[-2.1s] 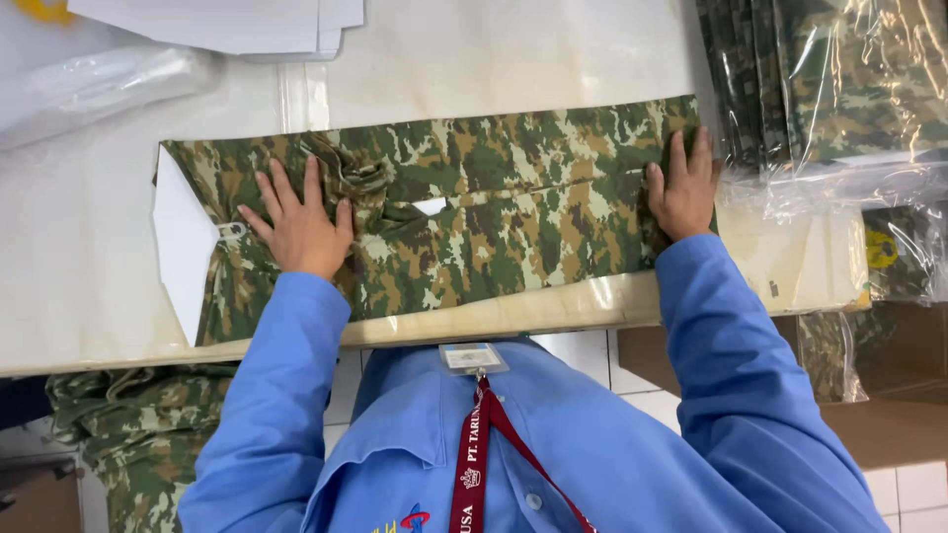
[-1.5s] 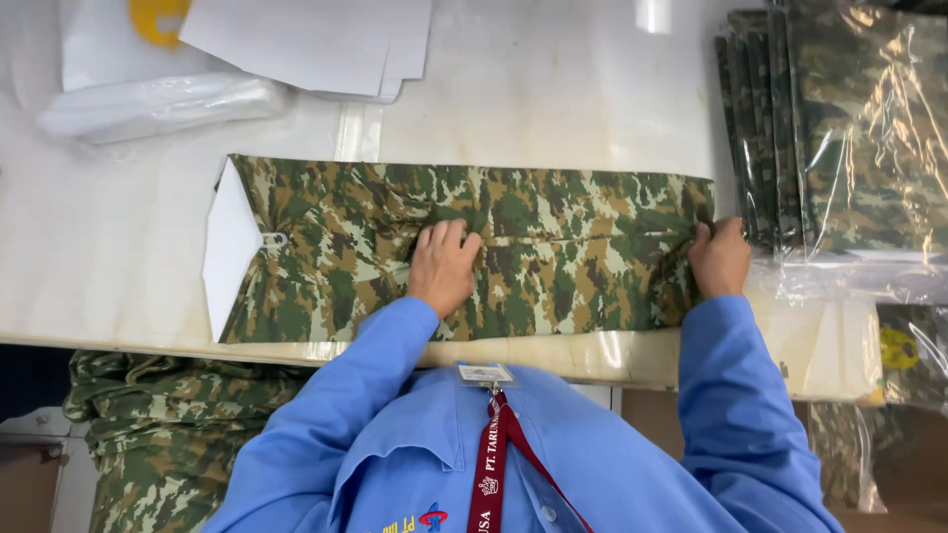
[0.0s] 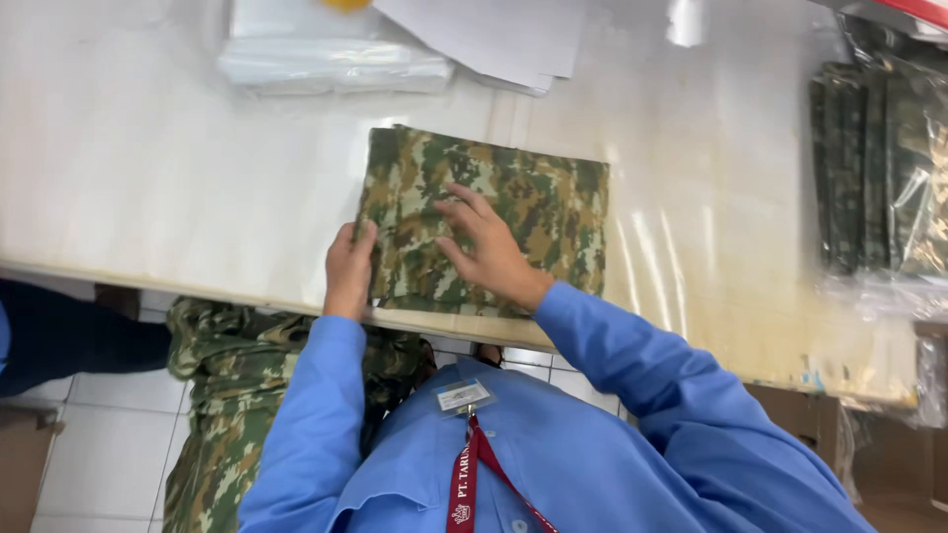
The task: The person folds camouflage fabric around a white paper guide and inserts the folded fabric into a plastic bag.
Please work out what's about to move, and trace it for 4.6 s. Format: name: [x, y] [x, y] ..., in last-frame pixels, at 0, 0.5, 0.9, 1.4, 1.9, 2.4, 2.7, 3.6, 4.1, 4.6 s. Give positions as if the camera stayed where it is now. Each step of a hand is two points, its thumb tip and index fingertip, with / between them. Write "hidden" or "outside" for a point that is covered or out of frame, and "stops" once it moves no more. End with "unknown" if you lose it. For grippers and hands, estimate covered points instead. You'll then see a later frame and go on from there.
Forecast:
camouflage shirt: [486, 222] [529, 227] [589, 233] [602, 223] [597, 231] [601, 227] [606, 216] [601, 236] [605, 209] [610, 219]
white paper guide: hidden hidden hidden hidden hidden hidden [637, 322] [622, 335] [622, 327] [610, 325]
left hand: [377, 219]/[370, 215] [526, 328]/[517, 303] [536, 282]/[534, 277] [565, 290]/[557, 257] [566, 295]/[558, 241] [573, 309]/[607, 284] [565, 290]/[605, 278] [547, 322]/[556, 329] [560, 316]/[565, 311] [562, 326]/[571, 314]
right hand: [440, 241]/[430, 203] [646, 254]/[628, 227] [678, 258]/[700, 236] [696, 244]/[699, 233] [690, 308]/[693, 301] [694, 320]/[679, 290] [698, 309]/[688, 303] [698, 328]/[691, 325] [689, 317]/[699, 319] [620, 317]/[621, 272]

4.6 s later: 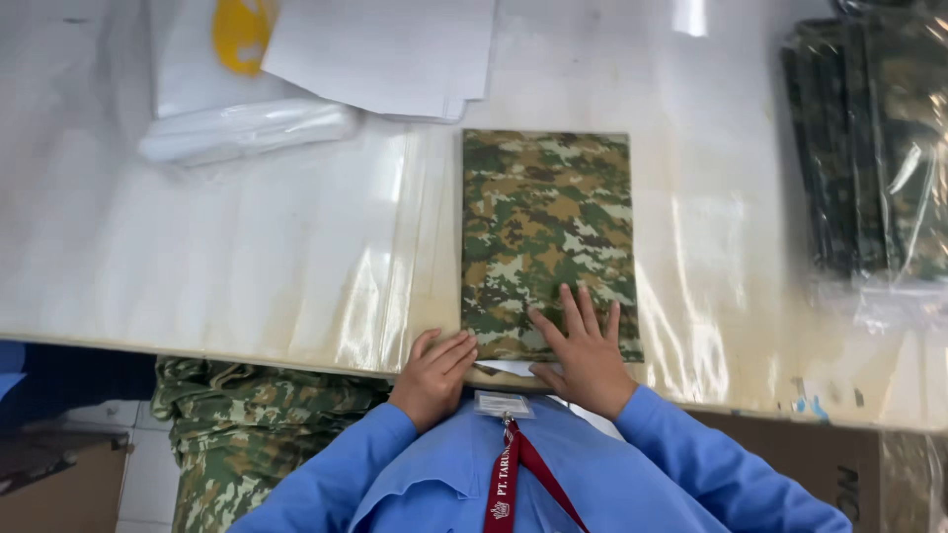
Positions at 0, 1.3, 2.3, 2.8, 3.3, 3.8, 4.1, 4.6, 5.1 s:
white paper guide: [511, 367] hidden hidden hidden [564, 389] stops
clear plastic bag with yellow emblem: hidden [246, 65] [221, 51] [218, 143] [560, 277] [519, 241] [514, 237] [520, 220] [513, 194]
left hand: [465, 369]/[478, 355] [217, 91]/[209, 80] [186, 32]/outside [199, 215]/[171, 169] [453, 311]/[453, 266] [501, 307]/[473, 260] [554, 337]/[557, 294] [564, 265]/[572, 260] [552, 234]/[556, 237]
right hand: [529, 357]/[528, 309] [435, 199]/[436, 151] [443, 200]/[445, 158] [449, 202]/[453, 165] [645, 234]/[584, 232] [652, 288]/[628, 284] [624, 284]/[617, 285] [626, 247]/[594, 251] [588, 255]/[585, 271]

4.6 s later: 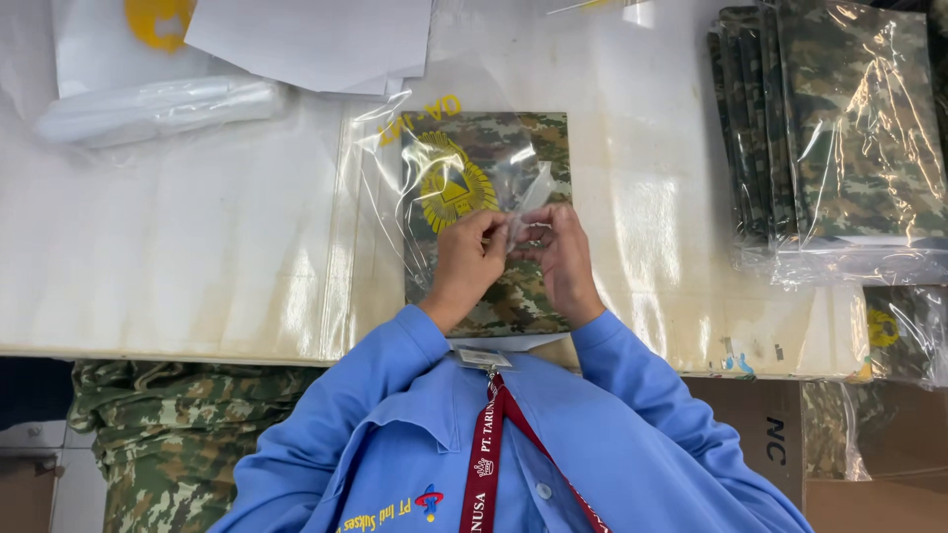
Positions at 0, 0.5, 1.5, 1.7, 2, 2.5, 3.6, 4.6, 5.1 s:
camouflage shirt: [487, 222] [487, 222] [487, 222] [487, 222] [487, 222] [487, 222] [487, 222] [532, 272] [547, 269]
clear plastic bag with yellow emblem: [459, 185] [453, 161] [489, 160] [493, 155] [510, 176] [505, 201] [482, 44] [452, 116] [482, 101]
left hand: [505, 227]/[513, 223] [493, 199]/[498, 202] [561, 323]/[556, 312] [500, 288]/[479, 236] [502, 308]/[475, 244] [494, 350]/[467, 299] [470, 195]/[439, 133] [491, 284]/[504, 251] [574, 216]/[575, 164]
right hand: [563, 207]/[534, 214] [530, 219]/[528, 236] [510, 213]/[532, 172] [517, 222]/[539, 188] [509, 299]/[516, 254] [523, 354]/[527, 303] [505, 175]/[530, 111] [527, 205]/[540, 151] [579, 193]/[590, 171]

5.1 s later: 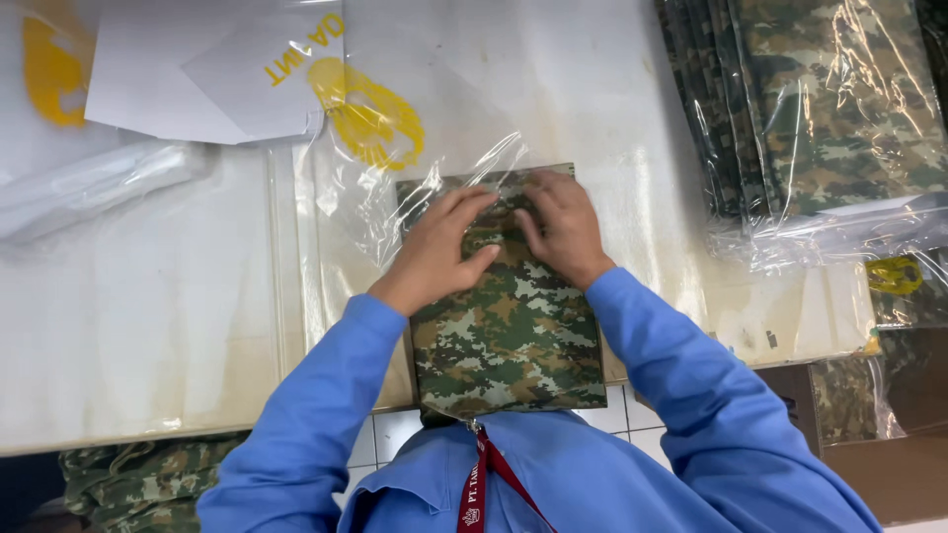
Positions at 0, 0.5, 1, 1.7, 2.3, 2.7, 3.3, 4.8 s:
camouflage shirt: [501, 293] [499, 295] [488, 295] [464, 296] [477, 292] [477, 292] [477, 273] [842, 64]
white paper guide: [464, 459] [464, 459] [464, 459] [464, 459] [464, 459] [464, 459] [473, 449] [904, 195]
clear plastic bag with yellow emblem: [388, 136] [386, 140] [368, 137] [393, 125] [441, 217] [477, 301] [470, 336] [922, 95]
left hand: [499, 252]/[495, 192] [509, 173]/[507, 174] [489, 148]/[490, 152] [421, 242]/[426, 195] [388, 350]/[386, 353] [416, 443]/[407, 449] [385, 409]/[379, 406] [791, 234]/[788, 187]
right hand: [520, 210]/[530, 183] [553, 198]/[556, 174] [516, 190]/[505, 181] [536, 193]/[534, 186] [580, 315]/[580, 316] [591, 434]/[595, 429] [632, 427]/[623, 420] [937, 144]/outside

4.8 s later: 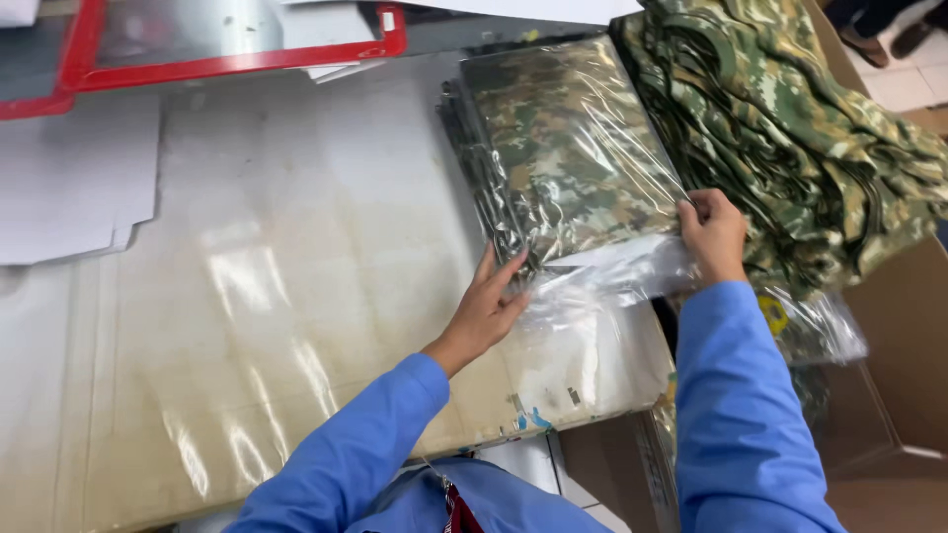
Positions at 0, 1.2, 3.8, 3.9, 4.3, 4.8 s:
camouflage shirt: [570, 151] hidden [526, 207] stops
white paper guide: [607, 255] hidden [610, 295] stops
clear plastic bag with yellow emblem: [578, 175] hidden [510, 243] stops
camouflage shirt: outside outside [166, 430] [258, 383] [267, 405] [210, 447]
left hand: [523, 297]/[521, 255] outside outside unknown
right hand: [681, 207]/[691, 198] outside [341, 309]/[343, 320] [375, 262]/[380, 273] [414, 260]/[417, 266] [486, 330]/[488, 318]

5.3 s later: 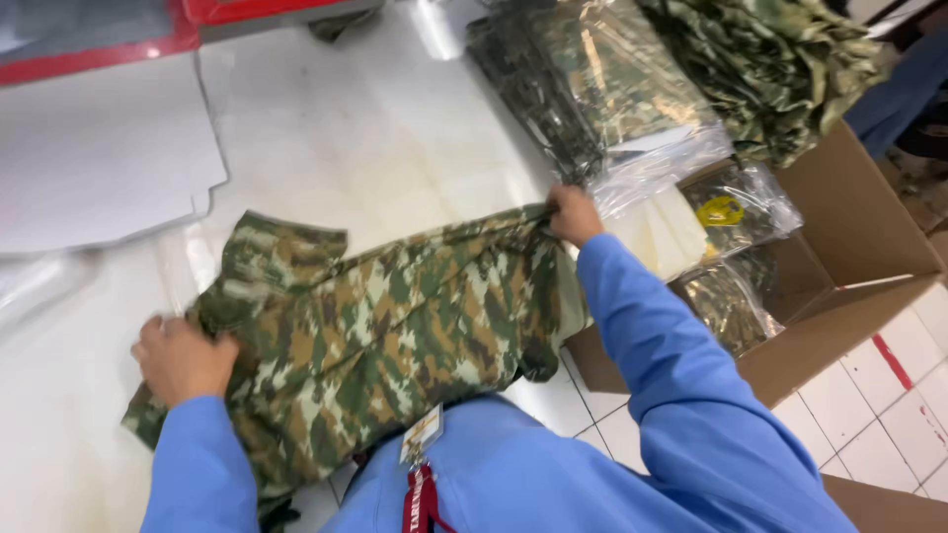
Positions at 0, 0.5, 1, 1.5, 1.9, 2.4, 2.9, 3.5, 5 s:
camouflage shirt: [370, 333] [409, 332] [296, 320] [356, 301] [359, 313] [356, 299] [344, 290] [334, 284] [327, 296]
right hand: [559, 217]/[550, 207] [601, 176]/[595, 165] [553, 101]/[560, 99] [496, 260]/[498, 236] [566, 269]/[575, 268] [599, 244]/[608, 239] [573, 255]/[580, 254] [604, 229]/[610, 234] [479, 259]/[504, 225]

